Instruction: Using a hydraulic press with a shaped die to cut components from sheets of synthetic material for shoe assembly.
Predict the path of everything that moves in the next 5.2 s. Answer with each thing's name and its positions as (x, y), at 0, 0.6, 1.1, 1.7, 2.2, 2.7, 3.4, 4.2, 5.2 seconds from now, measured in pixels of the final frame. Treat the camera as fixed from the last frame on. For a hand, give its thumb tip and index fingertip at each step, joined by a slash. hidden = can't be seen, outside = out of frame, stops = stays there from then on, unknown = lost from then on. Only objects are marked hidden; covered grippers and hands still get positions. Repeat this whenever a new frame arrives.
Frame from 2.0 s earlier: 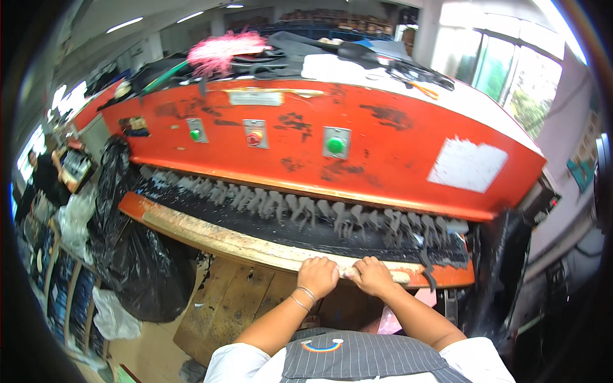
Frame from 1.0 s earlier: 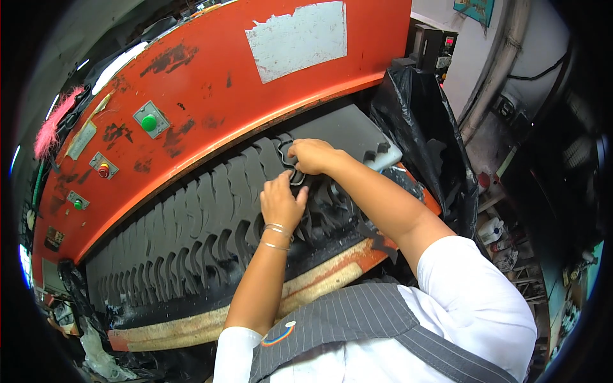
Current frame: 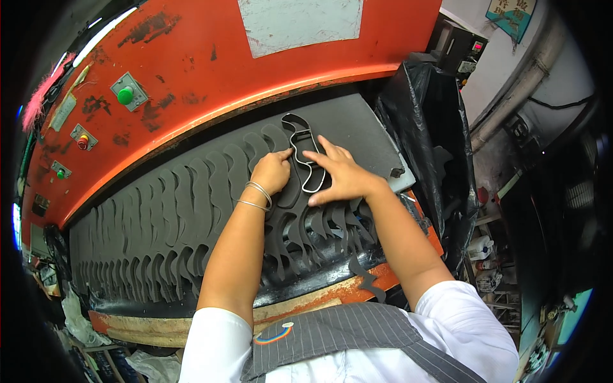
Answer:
wavy metal cutting die: (305, 153) (309, 153) (312, 148) (312, 148) (312, 148) (312, 148) (312, 148) (329, 132) (334, 143)
sliding press table with wooden edge: (263, 295) (253, 290) (188, 304) (188, 304) (190, 260) (244, 270) (253, 267) (301, 267) (281, 279)
large gray synthetic sheet: (218, 199) (224, 197) (233, 196) (233, 196) (233, 196) (233, 196) (233, 196) (233, 196) (240, 194)
left hand: (284, 164)/(291, 154) (287, 156)/(289, 140) (84, 252)/(75, 251) (135, 284)/(133, 277) (243, 299)/(241, 285) (299, 281)/(286, 272) (296, 260)/(283, 265) (339, 176)/(331, 142) (316, 149)/(317, 135)
right hand: (313, 201)/(308, 155) (313, 197)/(311, 149) (212, 240)/(212, 209) (197, 277)/(203, 268) (257, 292)/(263, 270) (311, 281)/(310, 255) (331, 260)/(327, 247) (340, 144)/(331, 139) (341, 182)/(340, 147)

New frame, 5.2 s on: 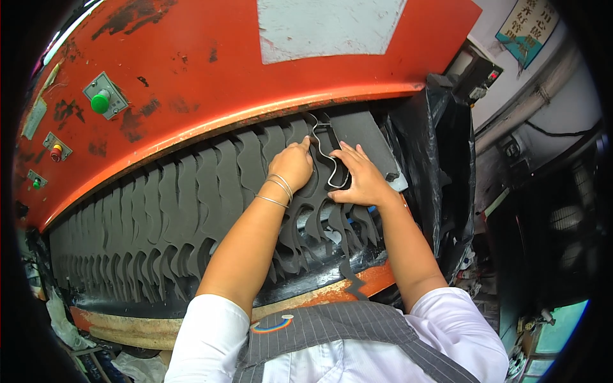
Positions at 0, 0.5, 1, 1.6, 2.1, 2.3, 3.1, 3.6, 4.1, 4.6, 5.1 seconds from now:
wavy metal cutting die: (329, 151) (318, 162) hidden hidden hidden hidden (308, 133) (315, 173) (370, 105) (350, 148) (349, 152)
sliding press table with wooden edge: (263, 292) (262, 272) (185, 269) (185, 269) (176, 277) (182, 269) (209, 271) (282, 322) (282, 322) (282, 322) (274, 300)
large gray synthetic sheet: (216, 196) (208, 206) (166, 229) (166, 229) (166, 229) (166, 229) (166, 229) (166, 229) (166, 229) (166, 229) (204, 208)
left hand: (306, 155)/(307, 138) (298, 147)/(293, 142) (70, 253)/(56, 251) (109, 283)/(106, 272) (242, 329)/(241, 314) (263, 319)/(258, 303) (245, 293)/(228, 296) (322, 211)/(310, 203) (335, 182)/(329, 165) (323, 159)/(328, 142) (321, 152)/(325, 136)
right hand: (333, 195)/(333, 155) (312, 192)/(320, 144) (193, 248)/(184, 208) (169, 301)/(170, 287) (265, 333)/(266, 306) (286, 317)/(284, 293) (279, 310)/(276, 287) (328, 188)/(321, 172) (379, 136)/(369, 134) (348, 204)/(356, 155) (347, 201)/(352, 153)

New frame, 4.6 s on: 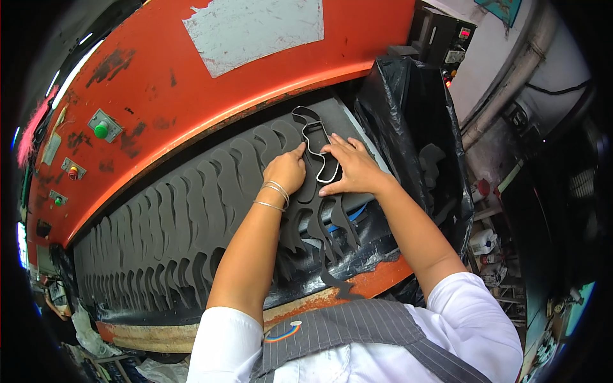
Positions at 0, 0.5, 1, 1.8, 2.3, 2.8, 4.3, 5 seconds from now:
wavy metal cutting die: (317, 146) (318, 150) (314, 176) hidden hidden hidden (331, 164) (349, 155)
sliding press table with wooden edge: (268, 292) (270, 287) (215, 304) (215, 304) (185, 310) (196, 305) (295, 297) (295, 297)
large gray synthetic sheet: (211, 211) (209, 216) (172, 267) stops
left hand: (298, 160)/(303, 145) (297, 154)/(301, 140) (121, 262)/(116, 256) (191, 302)/(187, 293) (327, 306)/(314, 303) (318, 296)/(307, 294) (340, 185)/(328, 177) (321, 164)/(323, 145)
right hand: (324, 195)/(325, 151) (324, 193)/(323, 150) (306, 239)/(303, 201) (232, 308)/(235, 298) (347, 307)/(336, 289) (346, 295)/(340, 276) (337, 167)/(331, 164) (362, 197)/(354, 153)

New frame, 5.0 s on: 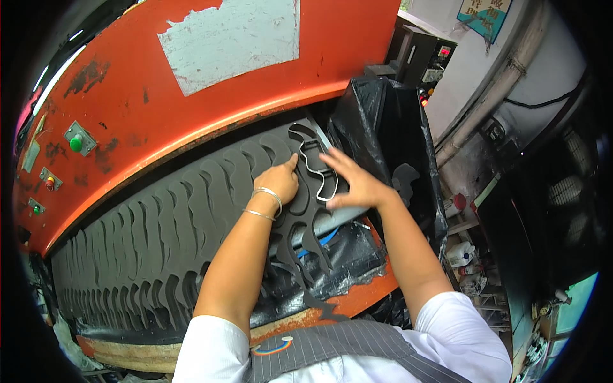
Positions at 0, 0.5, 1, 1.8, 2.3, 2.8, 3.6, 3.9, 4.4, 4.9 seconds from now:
wavy metal cutting die: (314, 161) (311, 156) (311, 159) hidden hidden hidden hidden (337, 134) (339, 134) hidden
sliding press table with wooden edge: (259, 306) (255, 298) (205, 312) (205, 312) (141, 307) (162, 303) (193, 338) (196, 348) (190, 354) (190, 354)
large gray synthetic sheet: (196, 220) (193, 218) (156, 260) stops
left hand: (290, 173)/(294, 156) (291, 164)/(292, 147) (124, 247)/(117, 235) (114, 294)/(111, 282) (269, 325)/(256, 322) (252, 304)/(247, 303) (291, 340)/(282, 344) (291, 354)/(286, 362) (288, 358)/(285, 367) (315, 350)/(308, 347)
right hand: (330, 205)/(322, 162) (318, 202)/(315, 155) (310, 215)/(312, 162) (150, 275)/(149, 266) (299, 332)/(287, 312) (291, 309)/(292, 289) (366, 137)/(372, 121) (348, 142)/(355, 131) (355, 141)/(356, 140) (212, 174)/(213, 171)

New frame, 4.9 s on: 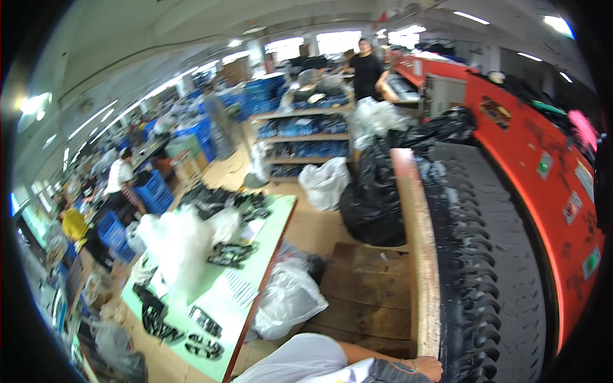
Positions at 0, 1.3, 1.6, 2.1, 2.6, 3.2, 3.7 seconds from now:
left hand: outside/(428, 382) (430, 372)/(425, 365) (431, 362)/(423, 355) (430, 361)/(424, 354) (426, 357)/(420, 350) (453, 308)/(446, 305) (436, 238)/(431, 242)

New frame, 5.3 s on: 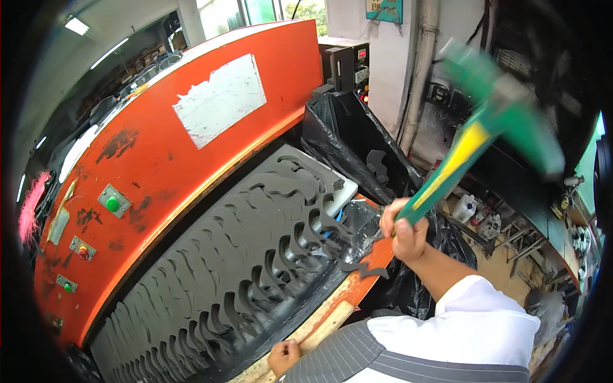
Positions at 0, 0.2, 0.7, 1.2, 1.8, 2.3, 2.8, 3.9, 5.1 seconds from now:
wavy metal cutting die: (306, 178) (306, 178) (306, 178) (306, 178) (306, 178) (327, 171) (328, 146) (377, 233) (335, 309)
green and yellow hammer: (465, 148) (360, 202) (296, 45) (187, 61) stops
wavy gray cut piece: (283, 189) (283, 189) (283, 189) (283, 189) (272, 326) (308, 346) (298, 311) (303, 310) outside
left hand: (287, 346)/(284, 349) (302, 335)/(297, 339) (314, 341)/(310, 347) (306, 343)/(303, 346) (264, 329)/(263, 321) (297, 361)/(289, 356) (313, 352)/(303, 346) (347, 345)/(327, 352) outside
right hand: (392, 226)/(383, 214) (386, 232)/(392, 241) (336, 82)/(316, 91) (250, 131)/(249, 126) (294, 335)/(278, 323) (332, 178)/(336, 170) (335, 147)/(336, 133) (389, 241)/(368, 199) (354, 319)/(344, 315)

